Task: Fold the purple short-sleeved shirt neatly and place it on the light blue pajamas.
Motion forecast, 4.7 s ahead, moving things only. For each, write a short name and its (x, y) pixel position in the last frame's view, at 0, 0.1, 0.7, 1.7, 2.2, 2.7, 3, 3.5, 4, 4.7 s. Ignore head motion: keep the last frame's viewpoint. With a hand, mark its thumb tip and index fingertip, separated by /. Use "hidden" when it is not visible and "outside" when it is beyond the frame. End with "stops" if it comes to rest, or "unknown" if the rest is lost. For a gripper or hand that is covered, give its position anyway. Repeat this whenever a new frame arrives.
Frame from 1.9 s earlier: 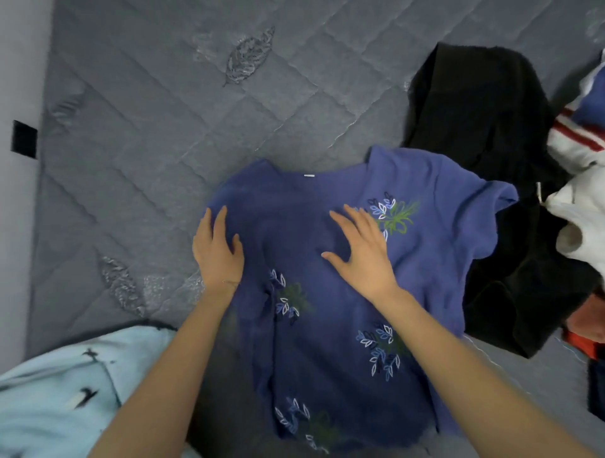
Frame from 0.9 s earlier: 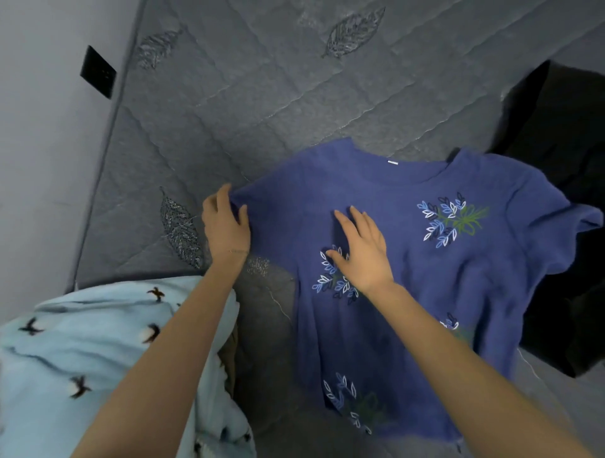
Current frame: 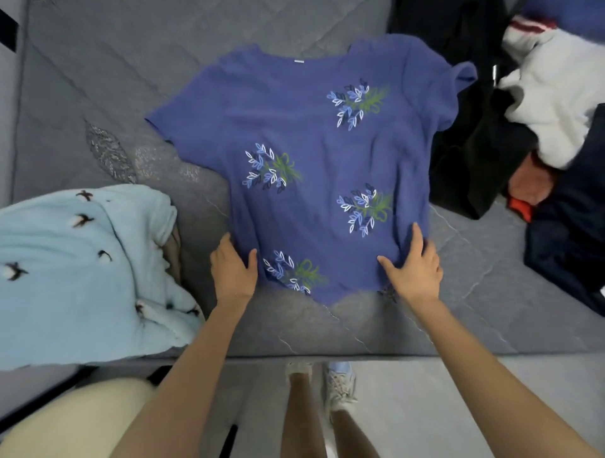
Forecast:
purple short-sleeved shirt: (326, 170) (325, 170) (323, 174) (317, 194) (317, 190) (317, 190) (318, 178) (315, 170) (315, 156) (325, 169)
left hand: (252, 252)/(228, 240) (253, 252)/(240, 250) (208, 243)/(216, 255) (254, 292)/(234, 266) (250, 219)/(233, 182) (171, 134)/(136, 142) (178, 133)/(166, 135) (258, 102)/(252, 99) (276, 127)/(264, 107) (366, 126)/(366, 98)
right hand: (380, 258)/(418, 226) (383, 257)/(426, 239) (439, 243)/(437, 254) (412, 294)/(437, 272) (313, 217)/(323, 172) (254, 146)/(261, 99) (249, 142)/(256, 102) (285, 132)/(296, 96) (337, 116)/(352, 89) (442, 83)/(458, 86)

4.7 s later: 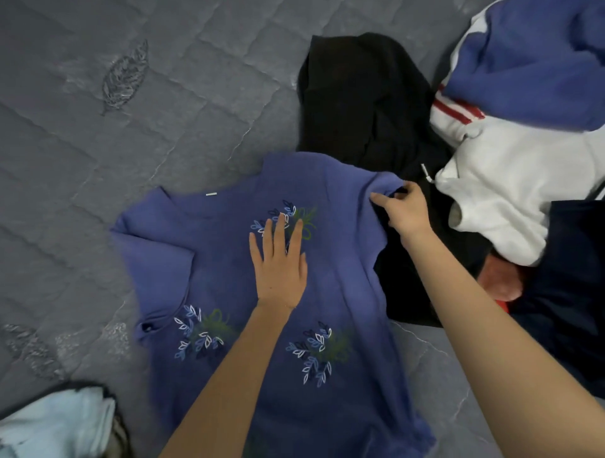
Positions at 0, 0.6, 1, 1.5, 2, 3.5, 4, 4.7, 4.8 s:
purple short-sleeved shirt: (265, 316) (267, 315) (264, 317) (266, 318) (266, 318) (249, 328) (244, 274) (235, 245) (235, 245)
left hand: (300, 255)/(292, 224) (316, 237)/(306, 221) (294, 225)/(291, 225) (261, 272)/(251, 242) (245, 423)/(233, 388) (166, 451)/outside (98, 286)/(77, 290) (142, 233)/(136, 213) (164, 237)/(165, 223)
right hand: (371, 195)/(392, 186) (368, 171)/(368, 182) (313, 229)/(293, 209) (321, 281)/(319, 255) (312, 389)/(312, 350) (338, 378)/(333, 370) (315, 219)/(317, 213) (271, 185)/(272, 165) (265, 200)/(262, 180)

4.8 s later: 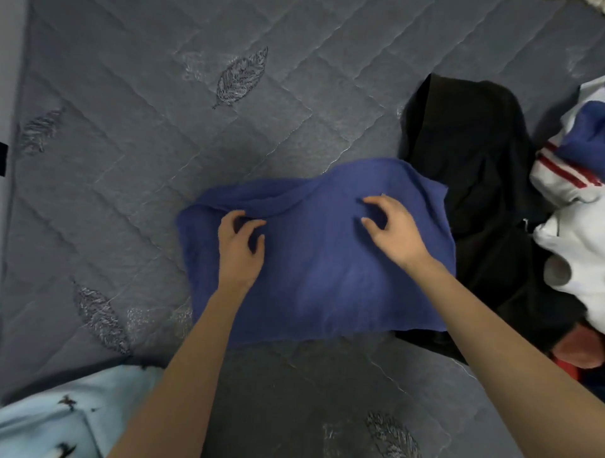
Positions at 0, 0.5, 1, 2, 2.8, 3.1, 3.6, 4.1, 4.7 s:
purple short-sleeved shirt: (320, 257) (320, 257) (316, 255) (298, 254) (253, 264) (255, 260) (270, 295) (311, 378) (291, 351)
left hand: (257, 236)/(260, 222) (304, 248)/(292, 220) (386, 296)/(377, 260) (397, 302)/(396, 296) (215, 348)/(227, 358) (227, 324)/(205, 339) (234, 364)/(221, 354) outside/(282, 452) (231, 375)/(235, 376)
right hand: (364, 219)/(363, 200) (401, 219)/(412, 187) (428, 240)/(447, 229) (381, 203)/(391, 213) (268, 239)/(278, 206) (296, 265)/(321, 257) (325, 339)/(328, 331) (369, 439)/(374, 434) (339, 346)/(337, 341)

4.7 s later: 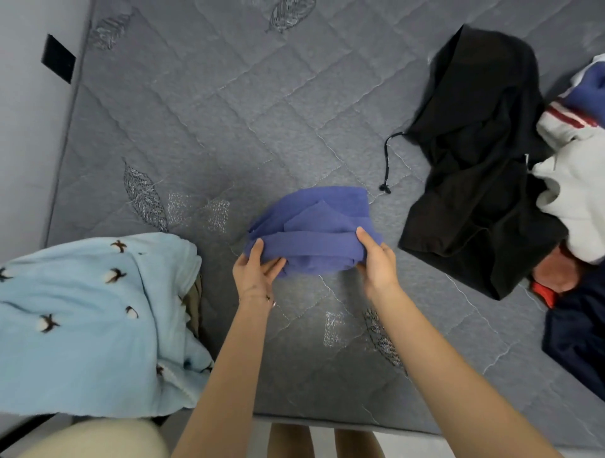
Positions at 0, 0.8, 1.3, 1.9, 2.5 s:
purple short-sleeved shirt: (314, 231) (311, 222) (307, 233) (246, 271) (8, 357)
left hand: (262, 242)/(265, 243) (298, 232)/(269, 210) (295, 240)/(275, 231) (198, 260)/(177, 252) outside
right hand: (355, 231)/(353, 232) (330, 225)/(358, 197) (323, 226)/(332, 228) (282, 243)/(288, 248) (61, 328)/(61, 338)

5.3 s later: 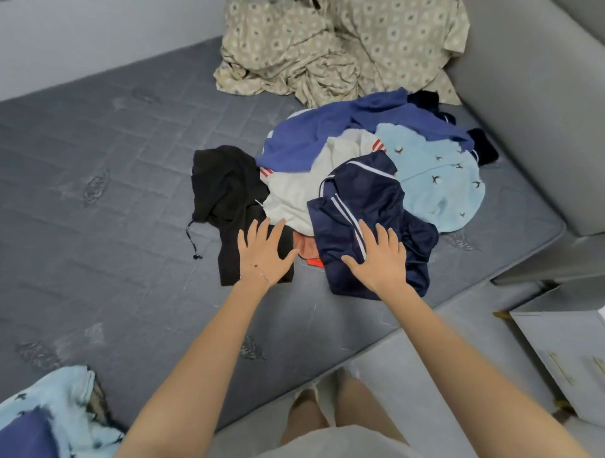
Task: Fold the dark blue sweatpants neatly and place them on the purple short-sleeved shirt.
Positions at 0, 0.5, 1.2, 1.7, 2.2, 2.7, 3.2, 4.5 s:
dark blue sweatpants with white stripes: (369, 227) (369, 227) (369, 229) (301, 242) (178, 305) (211, 322) (216, 327) (16, 271)
left hand: (295, 245)/(280, 216) (347, 217)/(331, 192) (360, 190)/(349, 188) (259, 200)/(257, 207) (93, 294)/(97, 304) (141, 351)/(124, 358) (206, 303)/(201, 291) outside
right hand: (345, 253)/(365, 218) (392, 237)/(415, 211) (389, 233)/(403, 225) (308, 213)/(311, 213) (157, 281)/(170, 277) (218, 322)/(236, 309) (233, 308)/(238, 307) outside

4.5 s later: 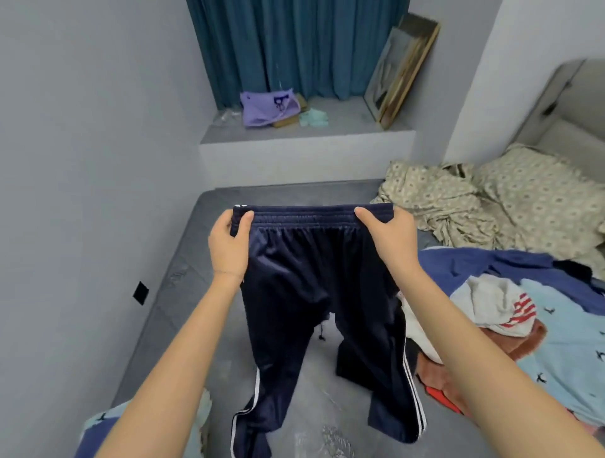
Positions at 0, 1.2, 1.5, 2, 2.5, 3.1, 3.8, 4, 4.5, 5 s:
dark blue sweatpants with white stripes: (326, 297) (275, 305) (281, 283) (292, 320) (289, 297) (326, 288) (386, 345) (389, 350) (376, 362) (376, 362)
left hand: (249, 211)/(251, 225) (251, 207)/(255, 183) (228, 164)/(240, 150) (258, 232)/(262, 221) (261, 276)/(266, 259) (299, 242)/(307, 262) (402, 305)/(401, 314) (408, 304)/(404, 314) (374, 324)/(370, 313) (301, 356)/(300, 345)
right hand: (357, 207)/(361, 214) (265, 187)/(266, 172) (222, 164)/(251, 162) (231, 193)/(256, 195) (262, 164)/(292, 188) (424, 183)/(417, 198) (481, 295)/(493, 312) (482, 304)/(489, 319) (453, 304)/(466, 290) (358, 338)/(359, 332)

